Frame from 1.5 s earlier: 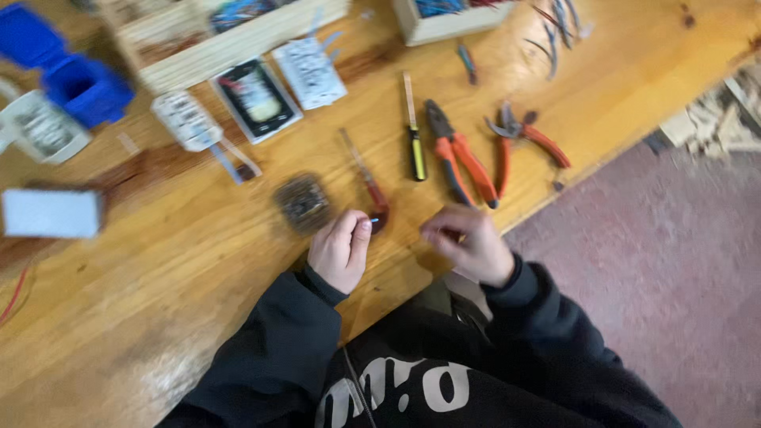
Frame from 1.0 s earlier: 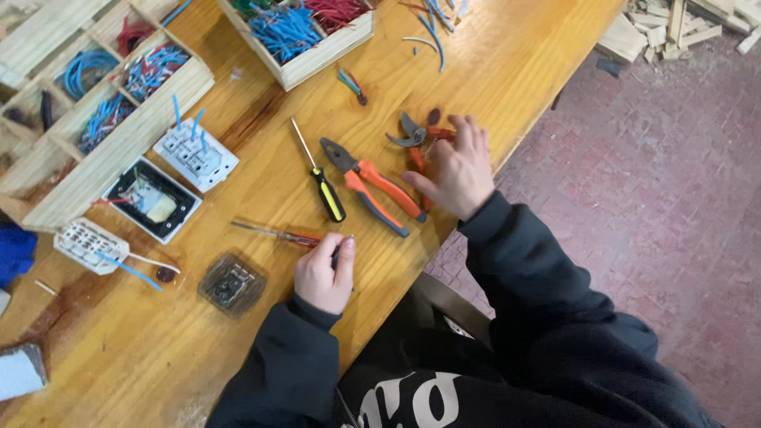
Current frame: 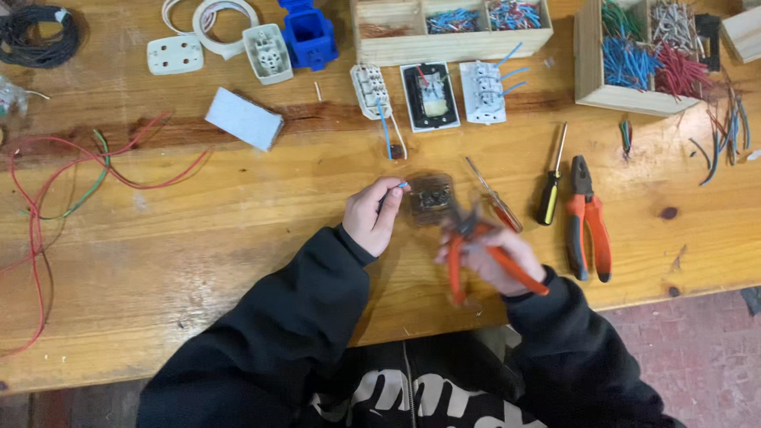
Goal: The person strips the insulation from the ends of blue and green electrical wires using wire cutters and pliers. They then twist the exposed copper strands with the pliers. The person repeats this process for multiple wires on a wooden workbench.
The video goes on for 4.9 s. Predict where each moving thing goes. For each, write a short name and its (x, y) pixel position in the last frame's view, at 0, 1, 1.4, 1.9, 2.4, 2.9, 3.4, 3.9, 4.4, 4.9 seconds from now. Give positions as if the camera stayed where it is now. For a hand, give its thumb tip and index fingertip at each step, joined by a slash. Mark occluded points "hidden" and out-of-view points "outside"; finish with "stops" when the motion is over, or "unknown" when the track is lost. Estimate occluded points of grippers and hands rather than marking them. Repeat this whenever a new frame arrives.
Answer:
short blue wire: (401, 185) (402, 217) (393, 205) (413, 214) (415, 212) (407, 216) (402, 208) (415, 209) (423, 234) (423, 222)
orange-handled cutters with curved blades: (473, 241) (439, 259) (459, 258) (454, 240) (434, 229) (433, 238) (431, 239) (439, 240) (449, 247) (444, 246)
left hand: (395, 189)/(408, 192) (412, 213)/(419, 214) (401, 202)/(414, 203) (411, 211)/(421, 217) (407, 214)/(414, 223) (420, 225)/(418, 206) (414, 214)/(415, 205) (408, 215)/(410, 209) (414, 233)/(420, 252) (418, 229)/(423, 219)
right hand: (481, 238)/(461, 209) (428, 223)/(434, 249) (456, 232)/(440, 244) (426, 224)/(433, 243) (420, 232)/(428, 231) (425, 224)/(423, 211) (416, 247)/(417, 210) (438, 251)/(437, 219) (453, 243)/(446, 217) (445, 266)/(446, 236)

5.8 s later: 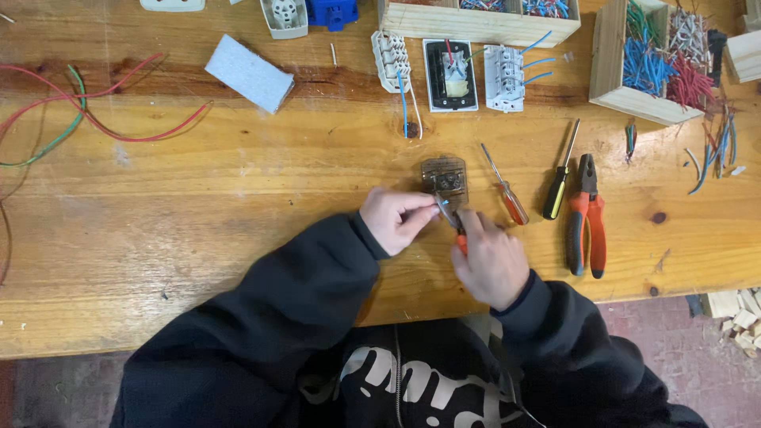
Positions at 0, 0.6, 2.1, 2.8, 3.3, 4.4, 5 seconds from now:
short blue wire: (438, 203) (443, 237) (438, 204) (435, 206) (421, 210) (437, 200) (447, 240)
orange-handled cutters with curved blades: (458, 232) (464, 237) (464, 221) (479, 229) (457, 225) (452, 213) (462, 231)
left hand: (436, 215)/(442, 213) (438, 231)/(446, 244) (433, 208)/(435, 202) (439, 207)/(450, 208) (433, 209)/(437, 211) (435, 203)/(438, 200) (439, 244)/(448, 246)
right hand: (463, 244)/(460, 215) (468, 216)/(457, 204) (469, 226)/(467, 202) (468, 242)/(461, 227) (455, 239)/(446, 222) (459, 221)/(456, 189) (461, 215)/(446, 204)

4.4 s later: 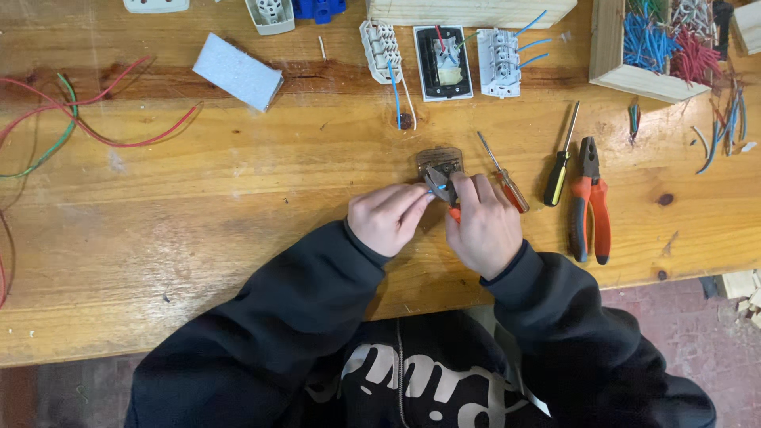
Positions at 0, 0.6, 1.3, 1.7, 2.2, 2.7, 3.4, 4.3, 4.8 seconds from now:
short blue wire: (433, 190) (445, 230) (442, 217) (415, 216) (434, 199) (412, 210) (441, 213) stops
orange-handled cutters with curved blades: (451, 203) (460, 221) (460, 215) (457, 208) (450, 204) (450, 205) (459, 212) stops
left hand: (431, 194)/(434, 191) (437, 235)/(447, 236) (441, 221)/(446, 221) (432, 210)/(440, 209) (422, 199)/(431, 197) (425, 198)/(429, 197) (433, 212)/(444, 217) stops
right hand: (458, 210)/(453, 178) (458, 204)/(443, 194) (464, 199)/(449, 188) (466, 195)/(452, 181) (468, 195)/(451, 179) (468, 197)/(454, 175) (474, 194)/(458, 184) (477, 195)/(459, 185) (481, 197)/(462, 185)

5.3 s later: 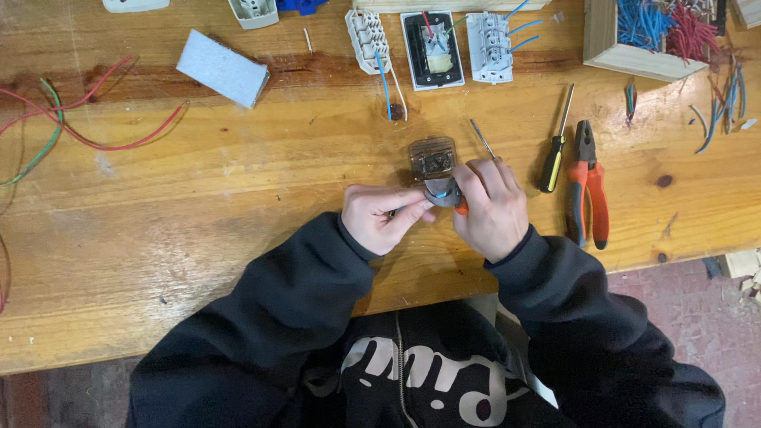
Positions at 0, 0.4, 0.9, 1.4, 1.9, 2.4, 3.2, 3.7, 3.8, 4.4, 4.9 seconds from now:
short blue wire: (435, 197) (435, 198) (428, 188) (414, 194) (454, 207) (449, 208) (431, 201) (421, 197) (421, 200) (423, 213) (421, 212)
orange-handled cutters with curved blades: (454, 200) (461, 213) (524, 181) (558, 202) (642, 180) stops
orange and grey combination pliers: (586, 174) (586, 174) (586, 174) (586, 174) (586, 174) (591, 177) (555, 238) (497, 254) (494, 256) (486, 228) (486, 230)
left hand: (430, 199)/(437, 199) (431, 202)/(441, 200) (421, 194)/(431, 188) (427, 197)/(432, 193) (465, 206)/(470, 206) (467, 210)/(468, 209) (431, 201)/(434, 200) (420, 196)/(425, 196) (422, 195)/(426, 197) (423, 207)/(426, 212) (423, 208)/(427, 213)
right hand: (472, 188)/(454, 173) (450, 214)/(447, 203) (499, 200)/(488, 187) (560, 207)/(557, 178) (617, 192)/(651, 165) (589, 182)/(606, 173) (568, 273)/(563, 244) (499, 285)/(485, 298) (489, 289)/(482, 289) (487, 238)/(506, 244) (486, 240)/(508, 244)

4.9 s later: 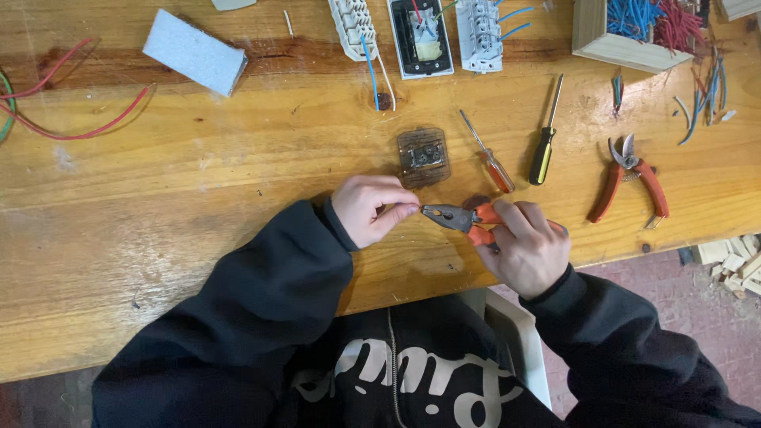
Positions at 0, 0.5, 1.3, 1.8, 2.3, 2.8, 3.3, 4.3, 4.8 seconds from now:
short blue wire: (414, 206) (417, 209) (421, 217) (405, 208) (402, 208) (418, 211) (397, 207) (410, 208) (404, 211)
orange and grey combination pliers: (479, 224) (482, 242) (481, 245) (486, 224) (481, 226) (480, 247) (483, 222) (478, 226) (484, 234)
right hand: (480, 234)/(502, 237) (489, 272)/(502, 279) (490, 254)/(510, 248) (485, 239)/(509, 247) (491, 235)/(510, 242) (491, 275)/(506, 279) (490, 238)/(514, 240) (491, 232)/(512, 236) (492, 264)/(511, 262)

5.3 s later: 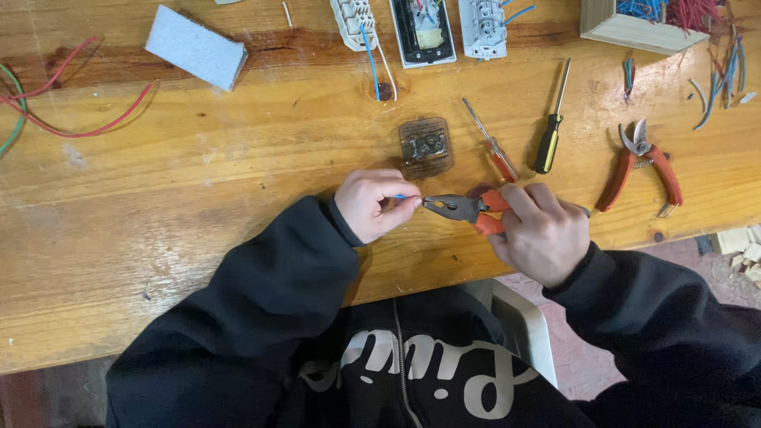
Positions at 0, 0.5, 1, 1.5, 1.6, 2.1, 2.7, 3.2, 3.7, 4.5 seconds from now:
right hand: (496, 223)/(518, 224) (500, 256)/(514, 256) (496, 225)/(519, 228) (494, 223)/(514, 226) (494, 226)/(513, 221) (488, 237)/(509, 238) (491, 217)/(510, 216) (499, 251)/(510, 251) (494, 213)/(516, 217) (494, 234)/(512, 237)

